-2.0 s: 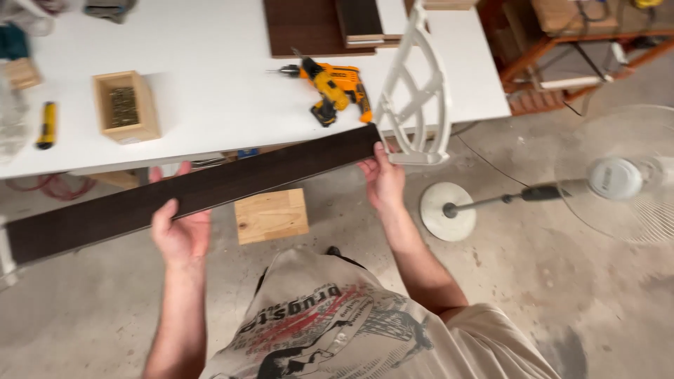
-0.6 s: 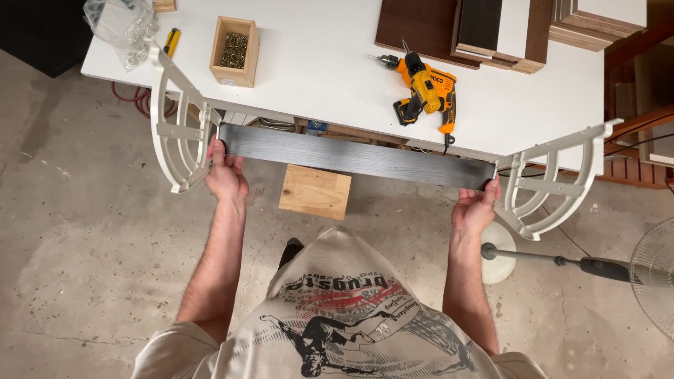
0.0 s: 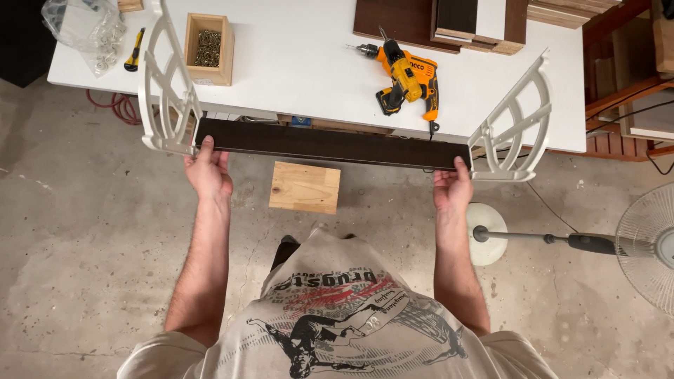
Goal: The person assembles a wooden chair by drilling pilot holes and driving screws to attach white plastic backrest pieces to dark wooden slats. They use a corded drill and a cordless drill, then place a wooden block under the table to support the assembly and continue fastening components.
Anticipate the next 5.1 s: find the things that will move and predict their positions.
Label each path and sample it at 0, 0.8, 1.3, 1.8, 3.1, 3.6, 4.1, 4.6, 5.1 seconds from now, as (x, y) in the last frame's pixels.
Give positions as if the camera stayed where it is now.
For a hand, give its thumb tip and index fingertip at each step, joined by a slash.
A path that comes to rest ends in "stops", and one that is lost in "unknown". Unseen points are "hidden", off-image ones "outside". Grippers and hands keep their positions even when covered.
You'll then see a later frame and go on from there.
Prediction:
dark slat with white plastic brackets: (333, 145) (320, 153) (343, 150) (360, 157) (360, 155) (364, 153) (318, 142) (251, 149) (201, 91)
left hand: (207, 140)/(199, 141) (309, 156)/(300, 153) (238, 135)/(231, 128) (254, 131)/(247, 129) (259, 146)/(254, 129) (260, 138)/(266, 137) (227, 132)/(223, 140) (251, 155)/(250, 165) (202, 96)/(199, 106)
right hand: (458, 159)/(458, 161) (394, 157)/(393, 161) (446, 168)/(440, 153) (466, 175)/(461, 180) (494, 178)/(451, 169) (453, 175)/(457, 151) (435, 161)/(423, 162) (371, 153)/(358, 158) (324, 107)/(310, 113)

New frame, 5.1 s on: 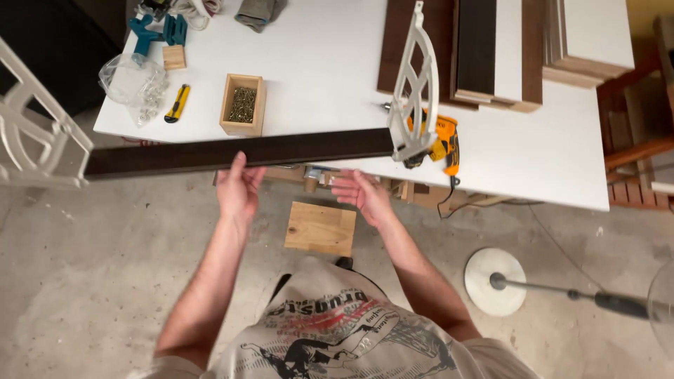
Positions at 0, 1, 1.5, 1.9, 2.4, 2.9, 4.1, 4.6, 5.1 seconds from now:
dark slat with white plastic brackets: (242, 153) (295, 42) (311, 52) stops
wooden box of screws: (242, 104) (242, 104) (242, 104) (242, 104) (242, 104) (245, 111) (297, 22) (291, 13) (291, 13)
yellow cordless drill: (421, 145) (421, 145) (421, 145) (421, 145) (426, 135) (415, 137) (353, 3) stops
orange corded drill: (443, 131) (443, 131) (443, 131) (443, 131) (443, 131) (443, 131) (443, 131) (443, 131) (429, 125)
left hand: (241, 155)/(237, 163) (305, 47)/(300, 55) (319, 58)/(319, 65) (315, 58)/(319, 70) (253, 103)/(247, 101) (234, 111)/(228, 116) (283, 23)/(279, 25) (293, 62)/(287, 43) (339, 149)/(332, 130)
right hand: (356, 168)/(341, 171) (346, 201)/(341, 206) (344, 216)/(338, 218) (358, 210)/(351, 213) (420, 153)/(447, 139) (396, 145)/(409, 137) (337, 14)/(352, 17) (349, 78)/(360, 66) (439, 148)/(461, 129)

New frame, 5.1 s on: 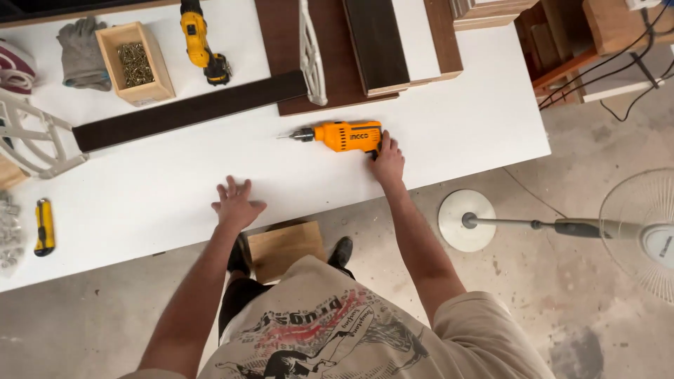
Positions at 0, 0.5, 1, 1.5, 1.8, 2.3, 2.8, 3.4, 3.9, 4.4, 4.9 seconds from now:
orange corded drill: (352, 136) (375, 147) (439, 139) (494, 110) (497, 112) (503, 108) stops
wide dark wooden slat: (376, 42) (376, 42) (376, 42) (376, 42) (376, 42) (366, 2) (361, 9) (366, 4) (403, 4) outside (530, 21)
left hand: (264, 203)/(248, 181) (264, 200)/(246, 178) (274, 192)/(246, 179) (319, 183)/(280, 186) (321, 181)/(294, 187) (381, 60)/(349, 67) (378, 54)/(346, 68) (364, 54)/(349, 78) (398, 90)/(416, 105) (387, 96)/(371, 100) (419, 135)/(417, 105)
right hand: (371, 160)/(386, 132) (393, 173)/(415, 152) (464, 165)/(478, 150) (515, 137)/(532, 120) (519, 137)/(535, 118) (504, 134)/(508, 123) (439, 156)/(439, 152) (440, 153)/(440, 151) (457, 36)/(449, 31) outside (506, 17)/(497, 27)

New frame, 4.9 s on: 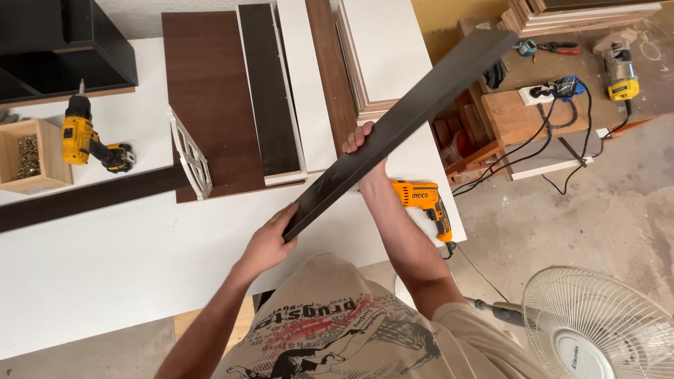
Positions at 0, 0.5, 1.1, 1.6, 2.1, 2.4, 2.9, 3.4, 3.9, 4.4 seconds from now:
wide dark wooden slat: (395, 132) (322, 98) (325, 91) (322, 85) (325, 108) stops
dark wooden slat with raw edge: (269, 88) (269, 88) (269, 88) (265, 83) (260, 90) (261, 90) (356, 150) (262, 252) (260, 242) (255, 244)
left hand: (294, 236)/(296, 205) (307, 186)/(298, 201) (276, 186)/(269, 187) (281, 158)/(261, 158) (264, 144)/(251, 159) (266, 153)/(251, 168) (258, 227)/(244, 233) (181, 264)/(171, 257) (201, 255)/(190, 247) (150, 258)/(140, 256)
right hand: (378, 124)/(368, 134) (328, 167)/(335, 177) (345, 140)/(354, 147) (339, 139)/(358, 137) (355, 177)/(364, 172) (359, 195)/(362, 190) (432, 129)/(397, 118) (357, 216)/(350, 232) (346, 211)/(340, 226) (373, 209)/(376, 212)

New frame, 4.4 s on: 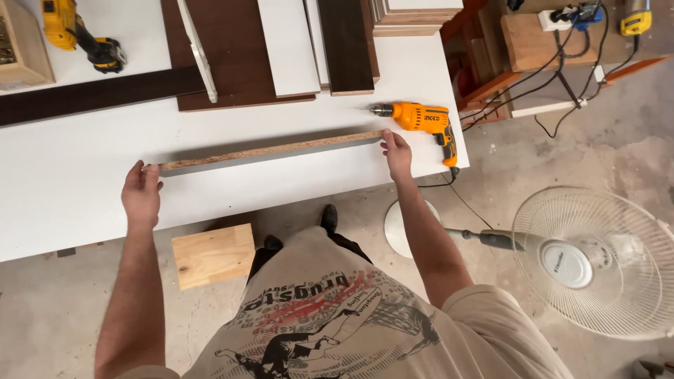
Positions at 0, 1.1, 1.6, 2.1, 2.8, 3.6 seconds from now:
left hand: (155, 166)/(142, 165) (178, 210)/(134, 187) (176, 210)/(128, 188) (174, 207)/(135, 186) (291, 288)/(294, 274) outside
right hand: (386, 128)/(386, 133) (363, 181)/(387, 144) (358, 187)/(388, 153) (360, 182)/(387, 149) (285, 259)/(271, 282) outside

